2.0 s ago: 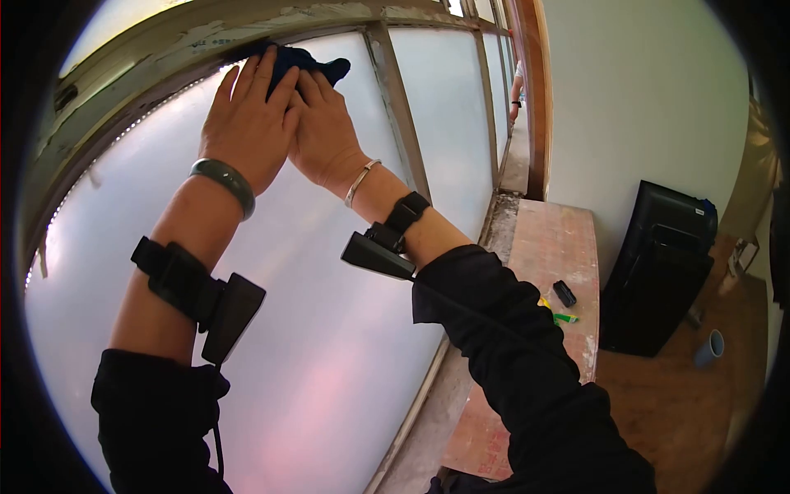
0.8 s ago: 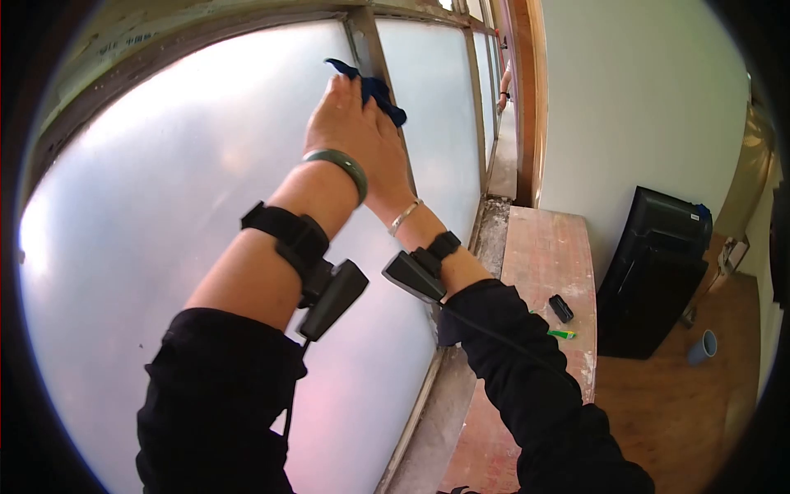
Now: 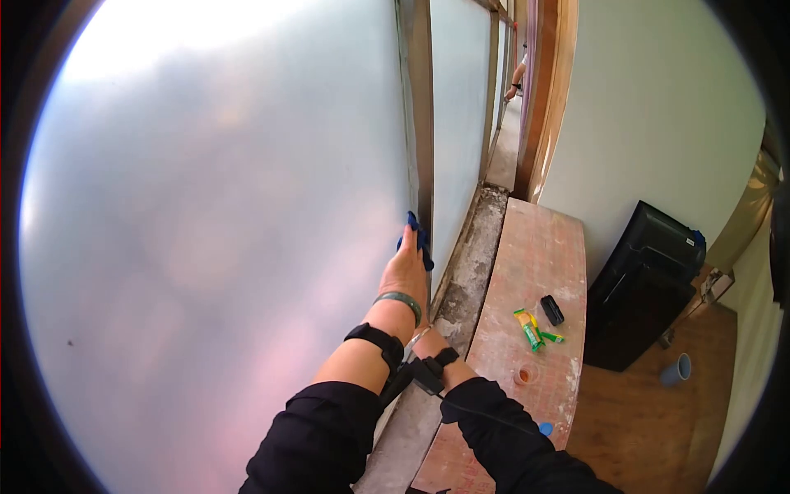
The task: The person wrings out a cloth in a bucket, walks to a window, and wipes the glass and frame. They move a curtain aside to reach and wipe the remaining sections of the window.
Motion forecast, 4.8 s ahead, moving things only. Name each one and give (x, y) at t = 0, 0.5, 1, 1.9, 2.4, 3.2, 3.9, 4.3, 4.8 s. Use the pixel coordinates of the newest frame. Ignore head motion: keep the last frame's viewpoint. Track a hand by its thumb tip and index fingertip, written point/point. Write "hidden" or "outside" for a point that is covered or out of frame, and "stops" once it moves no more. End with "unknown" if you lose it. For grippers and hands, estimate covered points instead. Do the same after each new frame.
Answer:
blue cleaning cloth: (420, 241) (416, 305) (399, 365) (357, 439) (307, 485) (155, 453) (211, 127) hidden hidden
left hand: (414, 281)/(418, 251) (414, 334)/(414, 316) (399, 382)/(397, 367) (361, 465)/(351, 448) outside unknown
right hand: (396, 339)/(400, 326) (397, 390)/(398, 382) (383, 427)/(385, 422) (346, 473)/(348, 466) outside/(293, 492) (163, 469)/(136, 448) (163, 174)/(231, 93) unknown

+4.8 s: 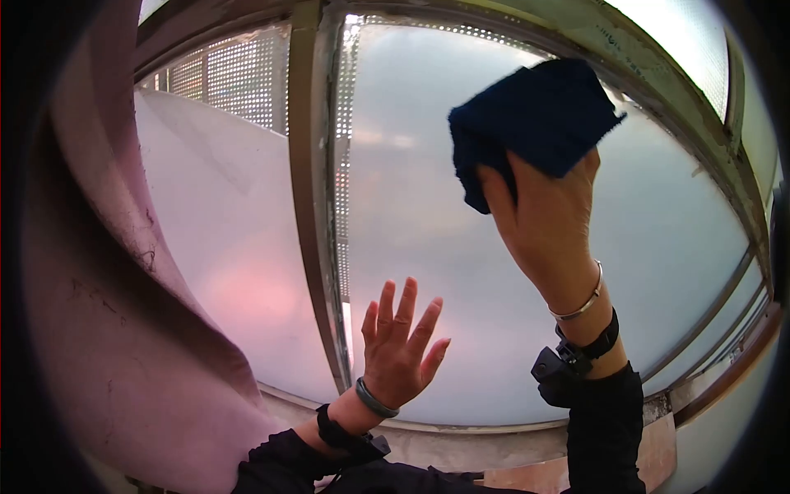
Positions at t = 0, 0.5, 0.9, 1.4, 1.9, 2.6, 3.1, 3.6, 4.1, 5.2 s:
blue cleaning cloth: (535, 121) (441, 123) (456, 178) (510, 192) (500, 267) (528, 202) (372, 289) (387, 337) (428, 326) (439, 335)
left hand: (448, 342)/(440, 301) (411, 325)/(398, 283) (412, 319)/(394, 269) (484, 292)/(470, 235) (461, 324)/(460, 278) (377, 318)/(369, 277) (359, 339)/(354, 307) (373, 374)/(378, 346) (422, 327)/(405, 301) (352, 307)/(353, 289)
right hand: (496, 173)/(504, 137) (417, 187)/(435, 150) (444, 204)/(456, 166) (483, 235)/(490, 227) (473, 287)/(487, 277) (479, 229)/(488, 211) (365, 314)/(352, 291) (384, 362)/(373, 344) (435, 355)/(438, 338) (522, 338)/(537, 315)

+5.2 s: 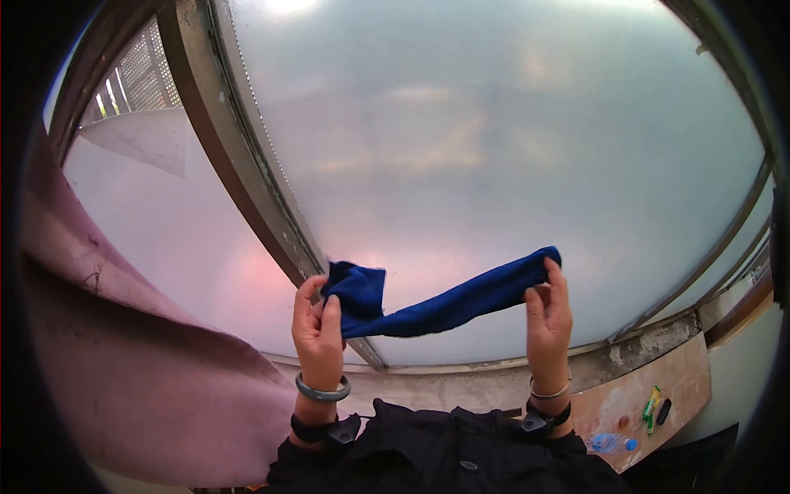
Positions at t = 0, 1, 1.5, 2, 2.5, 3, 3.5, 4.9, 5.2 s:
blue cleaning cloth: (434, 311) (442, 259) (441, 318) (523, 261) (487, 321) (480, 327) (593, 296) (555, 321) (600, 317)
left hand: (334, 301)/(329, 281) (441, 274)/(420, 239) (441, 334)/(430, 314) (527, 287)/(531, 251) (485, 338)/(497, 319) (482, 351)/(498, 327) (586, 316)/(605, 300) (545, 339)/(564, 324) (586, 332)/(604, 320)
right hand: (531, 294)/(545, 265) (477, 283)/(466, 250) (456, 338)/(452, 317) (556, 283)/(555, 260) (503, 333)/(506, 321) (505, 335)/(500, 325) (605, 318)/(600, 307) (566, 340)/(555, 330) (609, 333)/(597, 323)

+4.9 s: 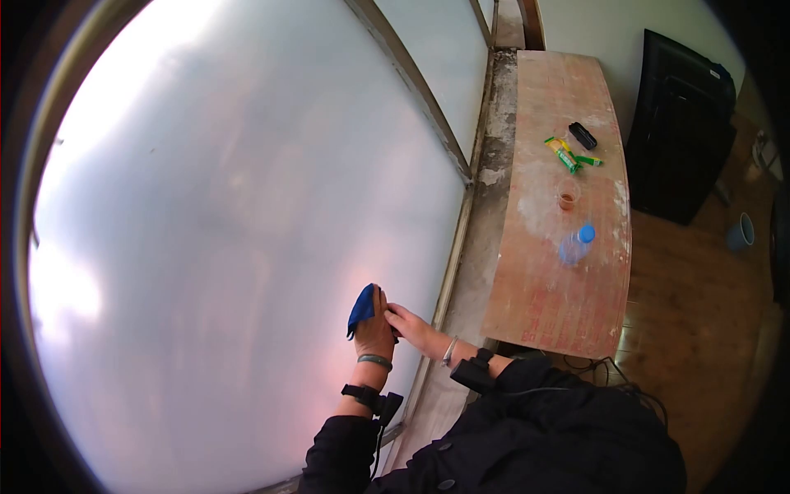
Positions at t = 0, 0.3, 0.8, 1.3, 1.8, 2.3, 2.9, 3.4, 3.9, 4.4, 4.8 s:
blue cleaning cloth: (367, 309) (398, 236) (421, 137) (429, 130) (439, 160) (429, 254) (394, 381) (416, 316) (444, 209) (430, 207) (395, 316)
left hand: (387, 320)/(379, 294) (411, 254)/(408, 225) (432, 151)/(428, 129) (440, 143)/(437, 126) (442, 175)/(442, 160) (437, 264)/(428, 244) (398, 391)/(398, 369) (417, 328)/(417, 305) (445, 227)/(447, 206) (432, 228)/(432, 210) (402, 335)/(400, 311)
right hand: (387, 312)/(378, 310) (417, 234)/(403, 242) (458, 152)/(449, 153) (445, 150)/(447, 147) (450, 175)/(452, 176) (436, 263)/(438, 266) (404, 383)/(404, 384) (427, 320)/(425, 319) (453, 211)/(454, 206) (436, 212)/(439, 213) (405, 324)/(405, 323)

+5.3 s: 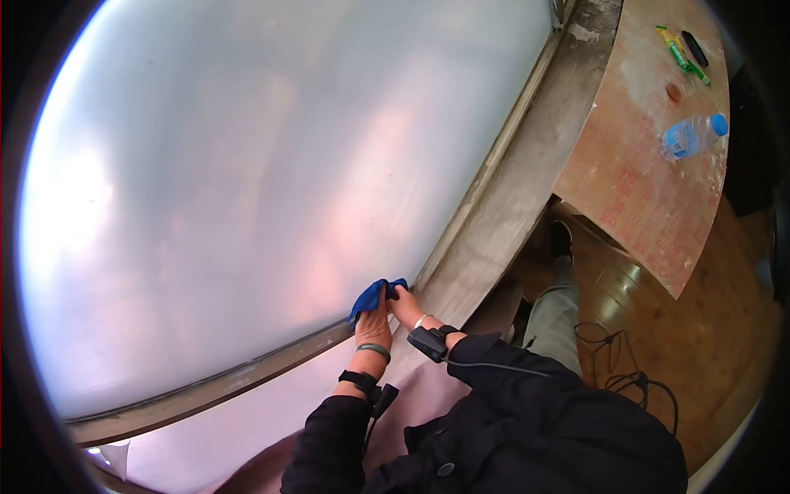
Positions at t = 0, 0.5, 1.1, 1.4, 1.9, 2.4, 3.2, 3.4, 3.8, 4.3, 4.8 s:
blue cleaning cloth: (377, 295) (417, 257) (410, 236) (369, 229) (302, 195) (421, 195) (392, 243) (358, 280) (259, 360) (212, 425) hidden
left hand: (381, 314)/(383, 287) (414, 286)/(416, 261) (414, 269)/(411, 244) (373, 280)/(364, 255) (300, 263)/(284, 261) (400, 232)/(395, 230) (379, 273)/(381, 266) (356, 305)/(353, 299) (274, 391)/(262, 375) (218, 449)/(209, 448) unknown
right hand: (387, 297)/(388, 293) (428, 246)/(426, 243) (423, 221)/(418, 218) (380, 204)/(379, 204) (314, 150)/(314, 141) (431, 172)/(429, 173) (394, 229)/(395, 231) (362, 266)/(362, 269) (262, 338)/(261, 346) (207, 397)/(205, 389) unknown

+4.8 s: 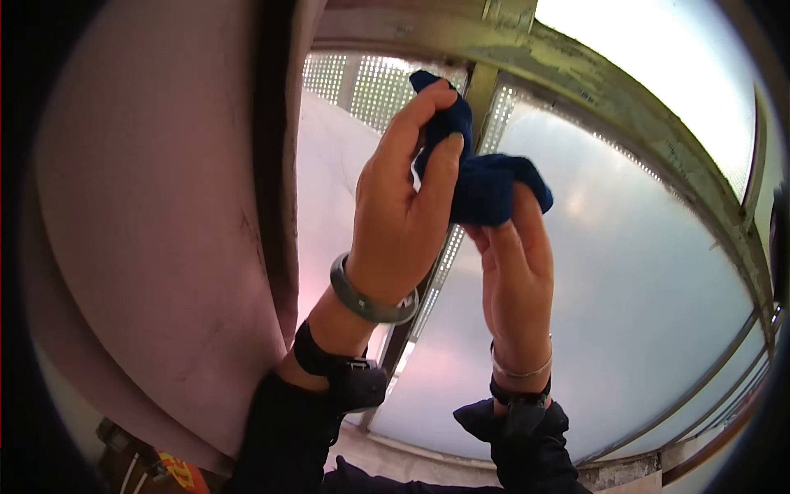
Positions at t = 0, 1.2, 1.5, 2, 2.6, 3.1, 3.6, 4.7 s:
blue cleaning cloth: (475, 173) (394, 357) (396, 365) (396, 374) (376, 404) (373, 409) (368, 325) (370, 95)
left hand: (452, 152)/(445, 107) (376, 364)/(381, 344) (385, 371)/(385, 354) (385, 380)/(383, 364) (363, 408)/(365, 401) (366, 398)/(365, 396) (352, 315)/(352, 305) (398, 105)/(374, 63)
right hand: (500, 213)/(491, 172) (392, 377)/(385, 360) (393, 385)/(389, 368) (392, 389)/(394, 375) (375, 411)/(379, 406) (380, 410)/(378, 409) (389, 340)/(373, 332) (379, 352)/(360, 347)

